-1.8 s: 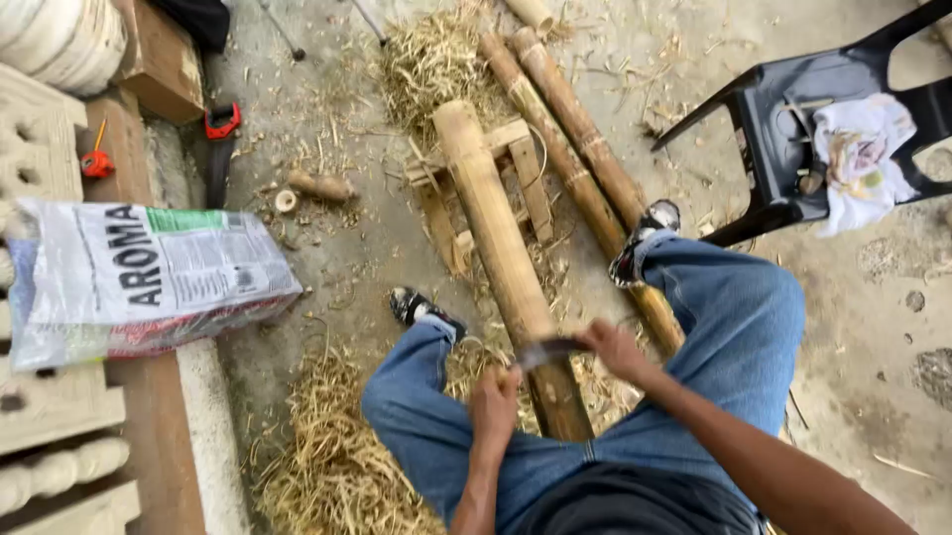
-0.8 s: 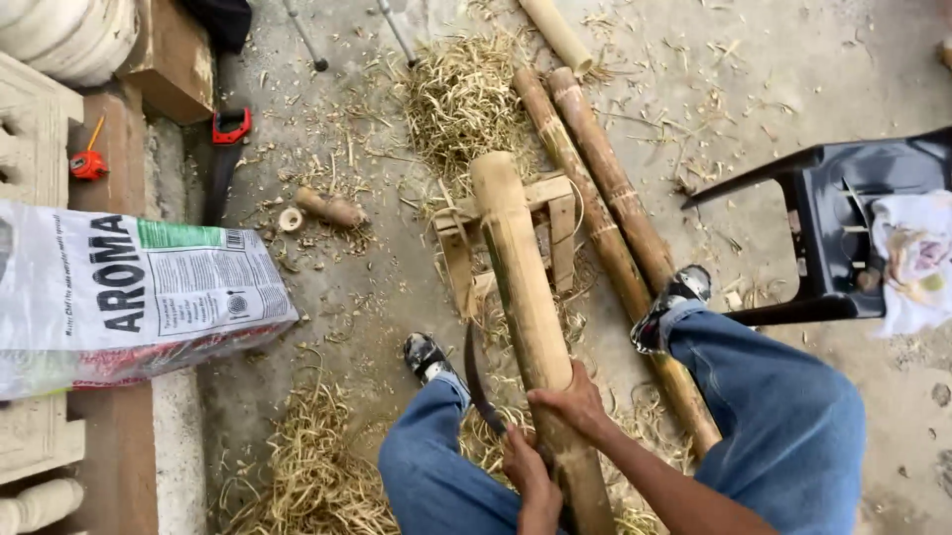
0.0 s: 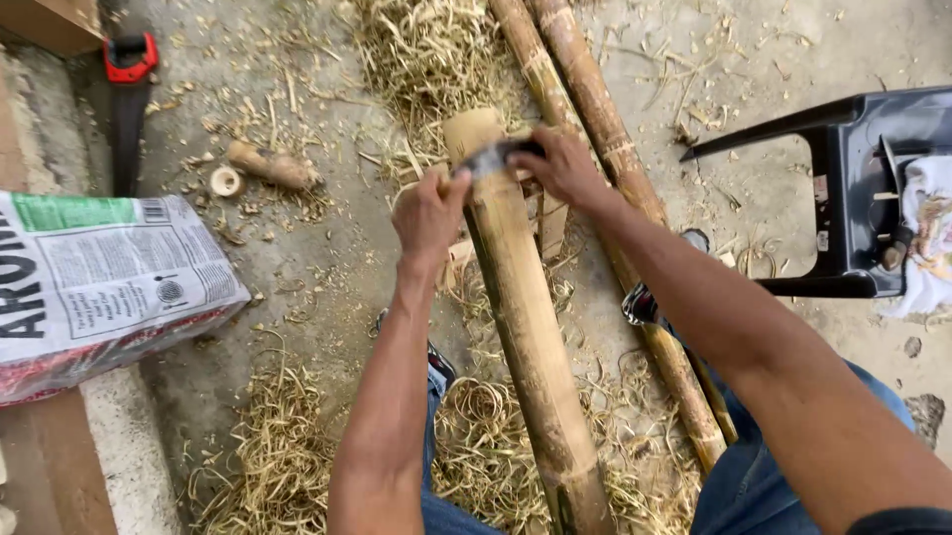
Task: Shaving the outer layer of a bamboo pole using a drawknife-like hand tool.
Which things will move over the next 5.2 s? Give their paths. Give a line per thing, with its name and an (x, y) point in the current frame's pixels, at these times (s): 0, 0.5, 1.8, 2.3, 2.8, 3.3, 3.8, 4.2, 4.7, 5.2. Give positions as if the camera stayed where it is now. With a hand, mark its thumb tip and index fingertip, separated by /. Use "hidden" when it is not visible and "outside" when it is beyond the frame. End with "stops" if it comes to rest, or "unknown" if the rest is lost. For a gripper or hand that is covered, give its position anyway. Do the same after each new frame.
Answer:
curved knife with wooden handle: (491, 155) (492, 183) (508, 263) (483, 157) (527, 318) (535, 404) (473, 147) (488, 200) (520, 345) (529, 397)
left hand: (464, 175)/(448, 201) (469, 203)/(448, 222) (489, 277)/(471, 284) (458, 173)/(440, 188) (507, 334)/(482, 336) (522, 423)/(498, 419) (453, 161)/(436, 174) (467, 215)/(450, 228) (499, 364)/(478, 360) (508, 407)/(493, 401)
right hand: (512, 157)/(522, 152) (517, 184)/(535, 188) (535, 260)/(536, 262) (502, 160)/(521, 161) (553, 323)/(575, 327) (567, 408)/(582, 409) (488, 149)/(511, 142) (501, 204)/(525, 199) (535, 353)/(559, 350) (550, 404)/(574, 401)

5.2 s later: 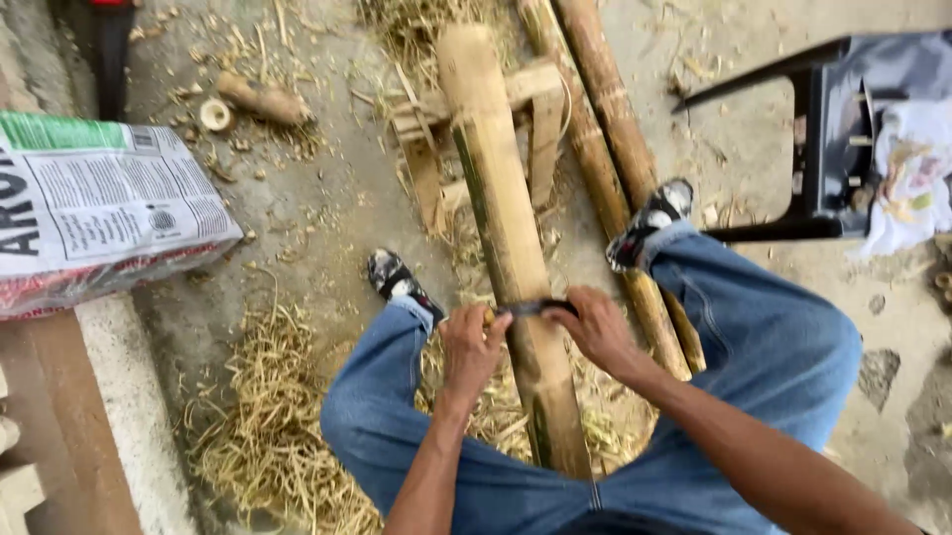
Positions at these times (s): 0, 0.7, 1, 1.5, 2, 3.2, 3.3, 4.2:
curved knife with wooden handle: (527, 308) (478, 98) (505, 176) (533, 333) (501, 191) (521, 287) (529, 321) (472, 82)
left hand: (507, 315)/(491, 313) (460, 114)/(444, 131) (483, 192)/(462, 192) (512, 343)/(495, 345) (486, 206)/(470, 217) (499, 303)/(483, 299) (507, 338)/(503, 332) (456, 104)/(440, 115)
right hand: (548, 312)/(571, 312) (496, 93)/(517, 93) (517, 180)/(545, 174) (548, 340)/(570, 340) (524, 184)/(532, 189) (536, 296)/(564, 293) (546, 328)/(571, 329) (488, 95)/(513, 84)

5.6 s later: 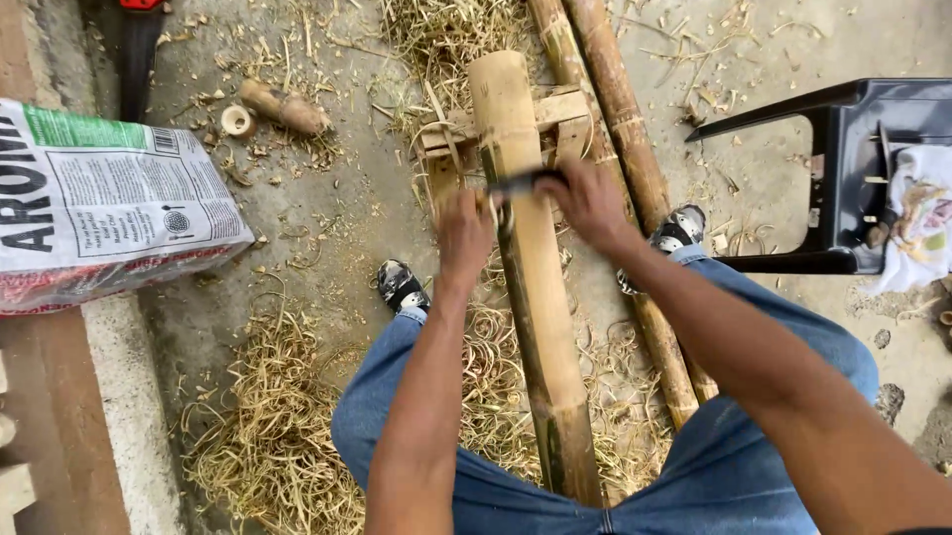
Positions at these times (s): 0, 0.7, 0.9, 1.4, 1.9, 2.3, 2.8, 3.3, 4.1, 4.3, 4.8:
curved knife with wooden handle: (519, 183) (534, 261) (546, 352) (522, 332) (483, 355) (532, 428) (497, 353) (468, 349) (440, 304) (469, 291) (552, 292)
partly shaved thick bamboo pole: (535, 282) (535, 282) (535, 282) (535, 282) (544, 299) (549, 298) (548, 297) (556, 315) (564, 326) (550, 332) (550, 332)
left hand: (496, 198)/(480, 204) (514, 278)/(494, 273) (527, 367)/(505, 359) (497, 387)/(482, 392) (523, 366)/(498, 371) (545, 383)/(545, 387) (554, 386)/(530, 390) (505, 401)/(475, 399) (461, 378)/(442, 377) (451, 368)/(434, 353) (534, 313)/(503, 331)
right hand: (539, 180)/(557, 184) (552, 264)/(575, 263) (567, 358)/(589, 357) (630, 343)/(661, 317) (544, 352)/(581, 330) (527, 359)/(588, 330) (525, 359)/(575, 331) (520, 355)/(569, 335) (534, 332)/(565, 325) (640, 298)/(635, 297) (591, 271)/(590, 264)

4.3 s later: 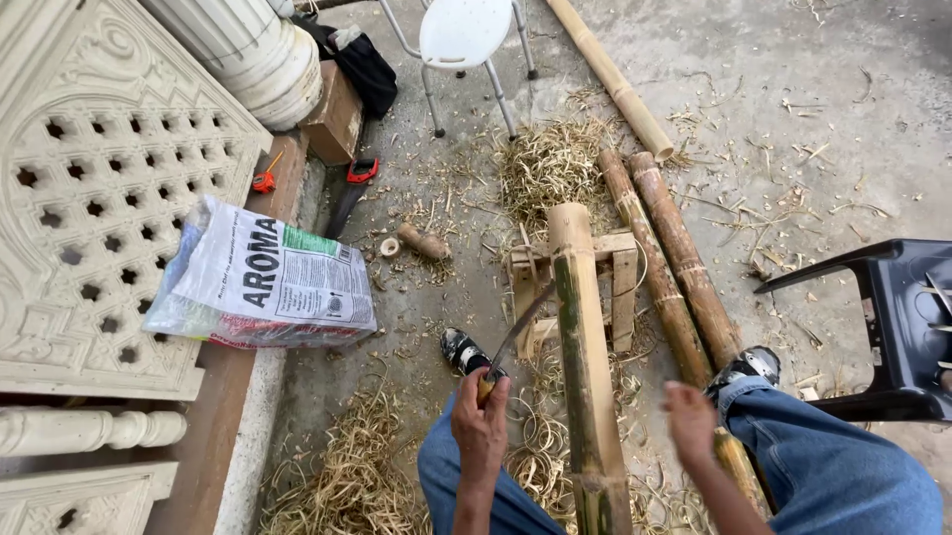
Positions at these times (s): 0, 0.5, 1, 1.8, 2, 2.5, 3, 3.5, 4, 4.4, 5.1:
curved knife with wooden handle: (515, 331) (588, 367) (563, 263) (567, 296) (577, 336) (594, 453) (580, 375) (559, 246) (560, 276) (570, 320) (589, 503)
left hand: (499, 378)/(490, 377) (571, 378)/(548, 395) (543, 273)/(531, 280) (551, 303)/(531, 306) (555, 344)/(533, 341) (571, 462)/(551, 462) (560, 382)/(542, 392) (543, 254)/(527, 263) (543, 285)/(526, 288) (550, 331)/(535, 339) (572, 507)/(550, 512)
right hand: (669, 385)/(669, 390) (618, 352)/(621, 352) (581, 262)/(592, 267) (581, 301)/(608, 305) (589, 342)/(613, 345) (616, 460)/(636, 470) (595, 375)/(600, 378) (572, 253)/(590, 251) (568, 280)/(593, 280) (580, 325)/(598, 327) (613, 523)/(636, 532)

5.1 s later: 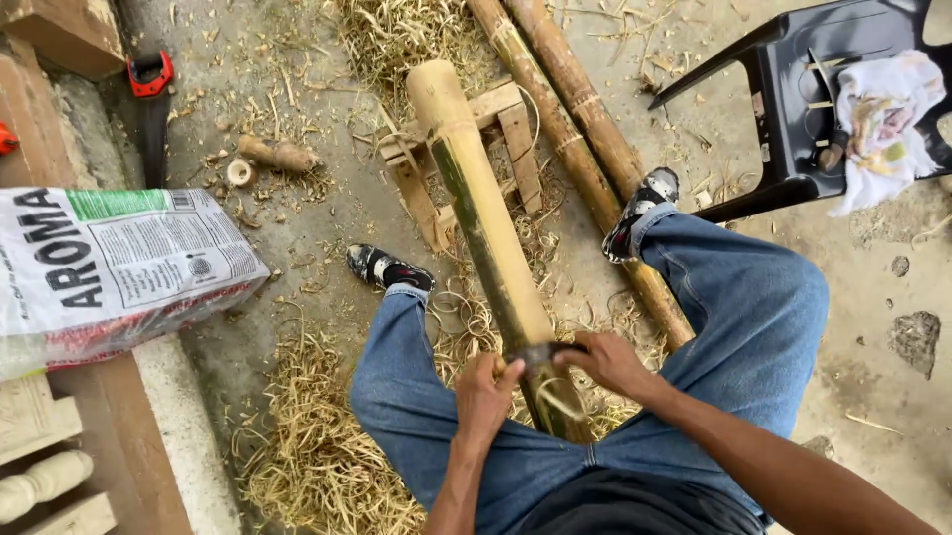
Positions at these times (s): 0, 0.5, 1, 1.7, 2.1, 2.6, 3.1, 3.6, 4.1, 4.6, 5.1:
curved knife with wooden handle: (535, 354) (454, 140) (446, 133) (504, 275) (532, 362) (450, 125) (454, 145) (489, 251) (525, 361) (444, 121) (459, 178)
left hand: (521, 364)/(502, 374) (438, 156)/(427, 166) (429, 149)/(419, 162) (487, 288)/(470, 295) (518, 372)/(501, 371) (433, 137)/(423, 150) (440, 162)/(430, 175) (473, 264)/(457, 267) (505, 362)/(490, 359) (430, 137)/(421, 147) (445, 194)/(435, 204)
right hand: (560, 363)/(580, 362) (468, 135)/(484, 135) (457, 132)/(480, 125) (519, 277)/(540, 271) (557, 367)/(578, 368) (469, 115)/(485, 117) (467, 149)/(492, 143) (503, 250)/(523, 245) (547, 362)/(573, 361) (460, 117)/(478, 115) (470, 178)/(493, 168)

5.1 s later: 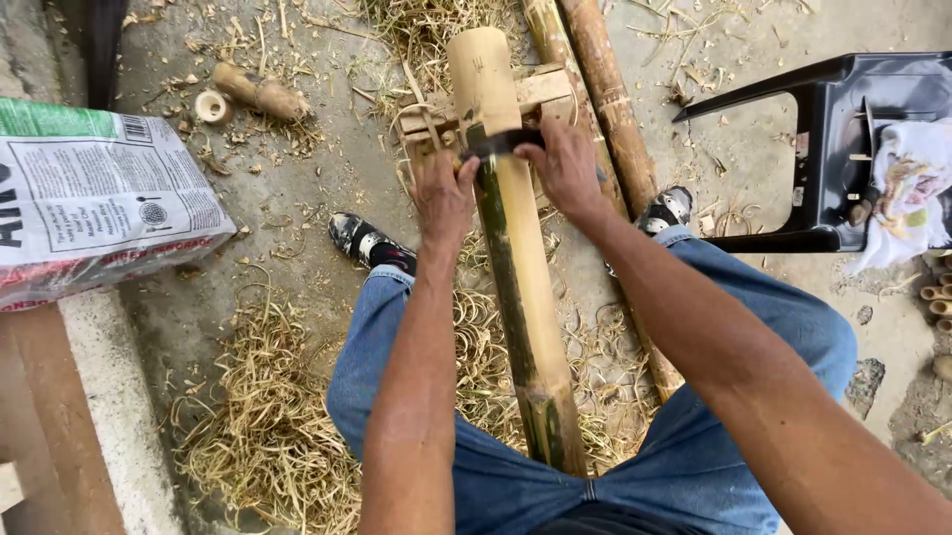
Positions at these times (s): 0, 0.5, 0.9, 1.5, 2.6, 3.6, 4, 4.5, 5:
curved knife with wooden handle: (497, 143) (536, 333) (522, 295) (490, 105) (478, 77) (544, 372) (359, 287) (496, 331) (433, 310)
partly shaved thick bamboo pole: (519, 256) (519, 256) (519, 256) (519, 256) (519, 256) (519, 256) (517, 263) (523, 280) (514, 266)
left hand: (476, 160)/(459, 169) (511, 348)/(493, 342) (504, 309)/(485, 317) (468, 126)/(447, 138) (454, 101)/(438, 116) (526, 403)/(499, 416) (431, 330)/(418, 333) (502, 351)/(489, 348) (462, 337)/(459, 350)
right hand: (514, 146)/(542, 139) (558, 344)/(564, 343) (551, 302)/(561, 305) (508, 103)/(534, 106) (497, 73)/(520, 78) (586, 360)/(604, 348) (512, 284)/(548, 266) (500, 304)/(551, 271) (495, 292)/(542, 250)

